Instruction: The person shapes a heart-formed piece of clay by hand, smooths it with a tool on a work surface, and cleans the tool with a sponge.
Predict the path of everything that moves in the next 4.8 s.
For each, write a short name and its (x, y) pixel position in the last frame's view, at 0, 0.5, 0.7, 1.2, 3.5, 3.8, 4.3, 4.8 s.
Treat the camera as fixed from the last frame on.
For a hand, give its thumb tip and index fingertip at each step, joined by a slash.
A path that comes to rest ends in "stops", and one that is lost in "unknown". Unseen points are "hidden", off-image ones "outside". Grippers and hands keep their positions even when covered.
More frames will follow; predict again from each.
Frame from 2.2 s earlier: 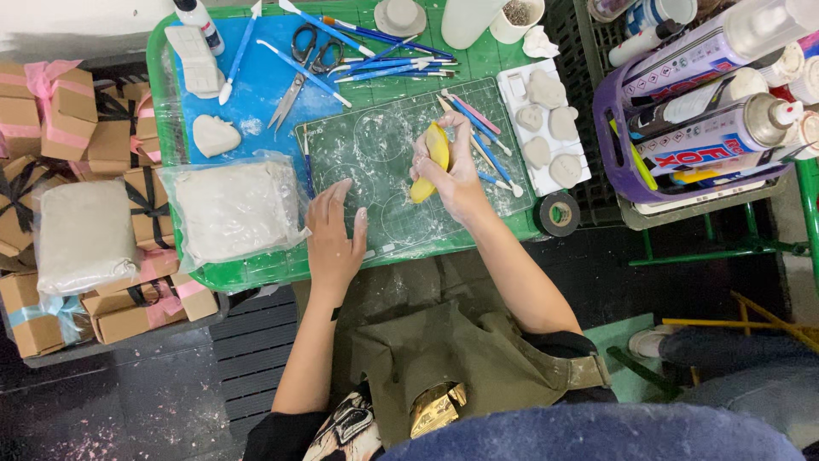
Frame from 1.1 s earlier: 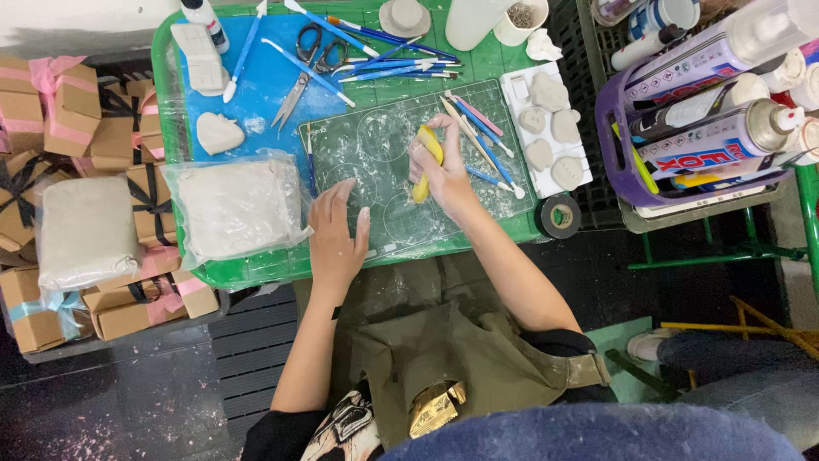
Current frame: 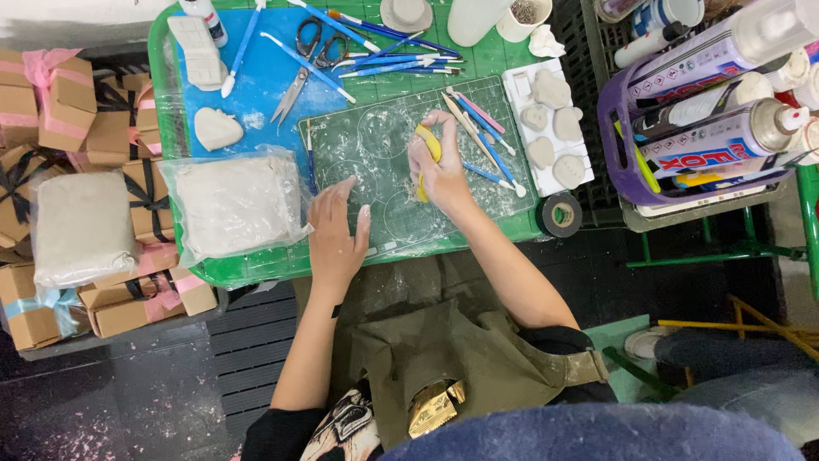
round yellow sponge: (426, 154) (428, 153) (431, 151) (427, 151) hidden (310, 89) (330, 101) (330, 101)
blue sculpting tool with white spade tip: (481, 173) (481, 173) (481, 173) (481, 173) (481, 173) (481, 173) (470, 173) (460, 174)

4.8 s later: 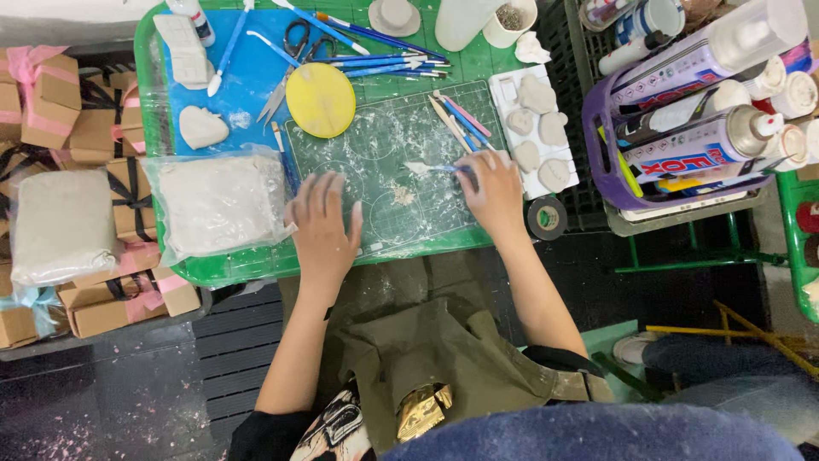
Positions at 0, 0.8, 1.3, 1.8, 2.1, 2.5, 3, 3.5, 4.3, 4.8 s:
blue sculpting tool with white spade tip: (448, 169) (472, 220) (447, 229) (443, 227) (444, 221) (441, 226) (436, 220) (439, 221) (446, 216) (448, 213)
left hand: (356, 204)/(339, 175) (357, 208)/(359, 178) stops
right hand: (458, 174)/(461, 164) (465, 217)/(461, 212) (444, 226)/(447, 222) (436, 224)/(440, 225) (441, 219)/(443, 217) (434, 227)/(436, 222) (431, 222)/(435, 219) (432, 222)/(435, 217) (438, 217)/(444, 213) (439, 210)/(443, 206)

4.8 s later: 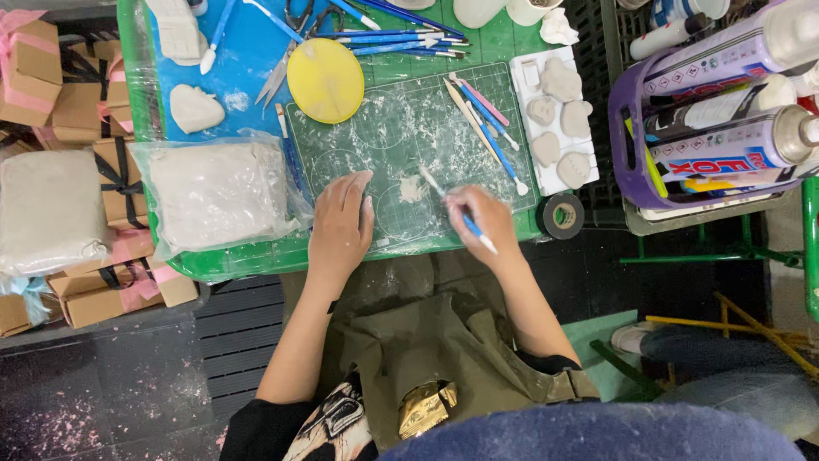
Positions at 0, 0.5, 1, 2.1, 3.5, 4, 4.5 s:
blue sculpting tool with white spade tip: (461, 213) (443, 231) (456, 219) (473, 214) (440, 229) (449, 225) (443, 235)
right hand: (450, 206)/(454, 203) (435, 228)/(442, 224) (446, 215)/(451, 210) (458, 205)/(459, 204) (435, 224)/(440, 222) (436, 227)/(446, 221) (432, 231)/(438, 228)

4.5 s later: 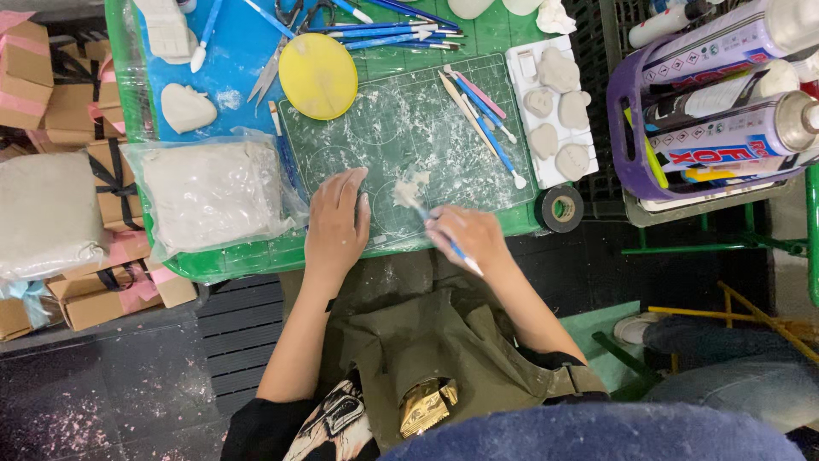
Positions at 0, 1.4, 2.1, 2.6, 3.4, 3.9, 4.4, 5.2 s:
blue sculpting tool with white spade tip: (442, 232) (449, 223) (440, 247) (456, 220) (443, 243) (439, 230) (468, 207) (484, 180)
left hand: (362, 198)/(362, 169) (346, 195)/(345, 164) stops
right hand: (430, 229)/(437, 225) (436, 226)/(444, 227) (422, 243)/(430, 244) (441, 216)/(443, 217) (427, 237)/(437, 240) (424, 222)/(433, 230) (456, 196)/(459, 197) (471, 169)/(470, 172)

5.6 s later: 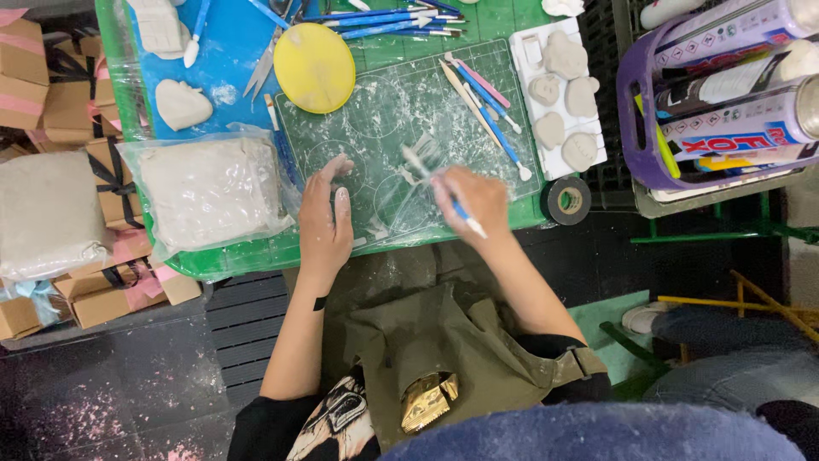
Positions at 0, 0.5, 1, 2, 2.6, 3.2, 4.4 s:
blue sculpting tool with white spade tip: (445, 193) (442, 209) (516, 188) (492, 188) (486, 149) (457, 176) (419, 172)
right hand: (433, 181)/(435, 185) (432, 190)/(440, 196) (511, 169)/(504, 171) (479, 171)/(478, 175) (468, 142)/(465, 149) (450, 159)/(451, 166) (414, 153)/(421, 156)

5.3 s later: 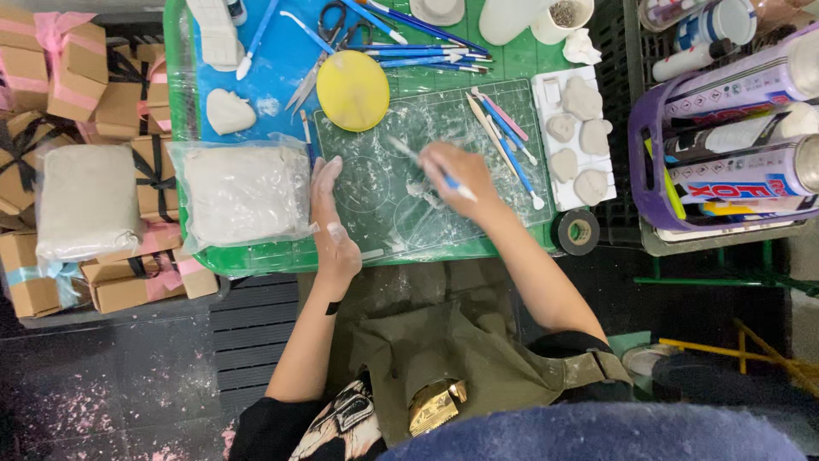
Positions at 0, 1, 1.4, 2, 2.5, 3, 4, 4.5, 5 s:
blue sculpting tool with white spade tip: (435, 170) (537, 227) (514, 237) (493, 250) (487, 228) (464, 204) (483, 209) (480, 214) (476, 222)
left hand: (334, 220)/(338, 164) (329, 222)/(335, 162) (337, 223)/(340, 159) (385, 202)/(379, 171) (381, 202)/(375, 169) (376, 201)/(369, 166) (370, 214)/(370, 185) (311, 223)/(300, 209) (291, 218)/(293, 193)
right hand: (419, 172)/(421, 176) (532, 200)/(521, 203) (497, 226)/(490, 231) (498, 234)/(496, 240) (493, 208)/(483, 217) (459, 190)/(452, 203) (491, 197)/(476, 211) (502, 198)/(478, 210) (490, 203)/(473, 217)

